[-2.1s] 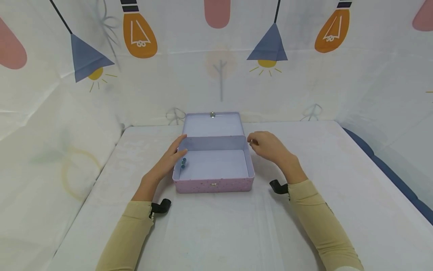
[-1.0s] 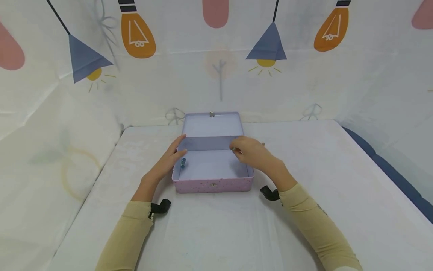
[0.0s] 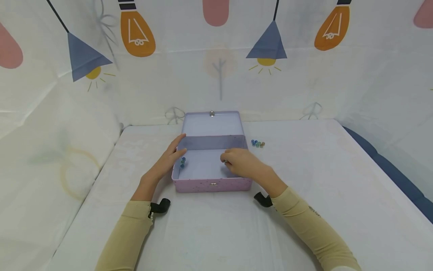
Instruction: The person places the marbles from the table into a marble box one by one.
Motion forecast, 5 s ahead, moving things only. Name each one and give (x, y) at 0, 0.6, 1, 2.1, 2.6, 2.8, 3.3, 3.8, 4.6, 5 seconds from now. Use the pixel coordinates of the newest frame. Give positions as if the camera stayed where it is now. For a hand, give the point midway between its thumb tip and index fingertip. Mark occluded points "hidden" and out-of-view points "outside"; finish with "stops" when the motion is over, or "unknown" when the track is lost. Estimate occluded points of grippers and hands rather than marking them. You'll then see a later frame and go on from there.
green glass marble: (225, 163) (227, 164) (228, 166) (181, 169) stops
right hand: (225, 165) (227, 168) (228, 169) (236, 149) (249, 138) (255, 136) (261, 140) (263, 144) stops

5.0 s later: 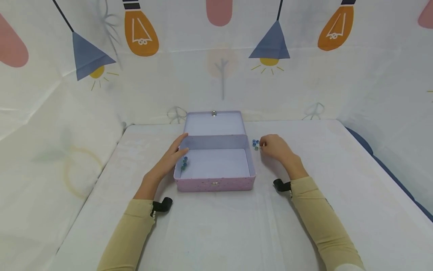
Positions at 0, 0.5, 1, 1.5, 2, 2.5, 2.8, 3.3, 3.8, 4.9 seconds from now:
brown glass marble: (262, 145) (262, 139) (251, 138) (245, 140) (233, 152) (229, 162) (230, 164) (216, 163) (195, 160) (195, 160)
right hand: (264, 147) (262, 139) (249, 139) (243, 142) (230, 154) (227, 166) (232, 169) (229, 166) (245, 139) (258, 145)

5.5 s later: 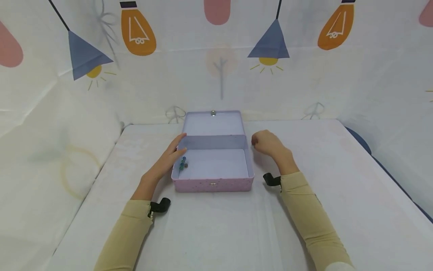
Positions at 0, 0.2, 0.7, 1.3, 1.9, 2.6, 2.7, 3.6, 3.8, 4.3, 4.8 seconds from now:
teal glass marble: (254, 145) (254, 141) (251, 133) (233, 141) (219, 162) (223, 164) (225, 169) stops
right hand: (257, 144) (256, 141) (249, 134) (231, 144) (219, 164) (221, 165) (222, 160) (251, 134) (258, 134) (267, 140) (266, 143)

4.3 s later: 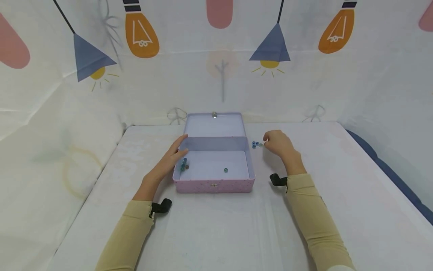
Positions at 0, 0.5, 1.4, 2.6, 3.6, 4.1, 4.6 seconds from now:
amber glass marble: hidden (264, 145) (264, 145) (250, 136) (228, 154) (228, 162) (184, 177)
right hand: (268, 142) (267, 145) (267, 146) (250, 138) (228, 156) (228, 163) (228, 157)

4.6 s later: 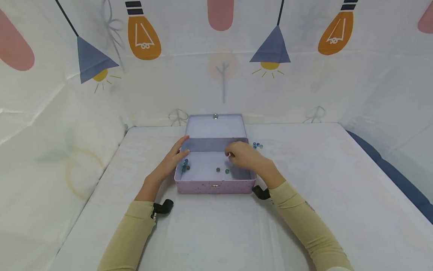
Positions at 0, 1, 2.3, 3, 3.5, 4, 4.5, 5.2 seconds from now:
pale green glass marble: (261, 146) hidden (261, 145) (261, 145) (261, 137) (252, 135) (244, 139) (230, 150)
right hand: (229, 157) (256, 135) (263, 145) (264, 146) (261, 137) (251, 136) (243, 140) (230, 152)

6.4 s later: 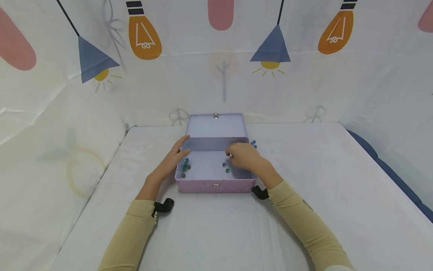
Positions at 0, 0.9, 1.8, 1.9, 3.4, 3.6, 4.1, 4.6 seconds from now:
blue glass marble: (255, 146) (255, 146) (255, 146) (255, 146) (255, 143) (258, 136) (252, 130) (240, 136)
right hand: (229, 158) (244, 134) (257, 143) (258, 143) (257, 142) (258, 137) (252, 132) (240, 137)

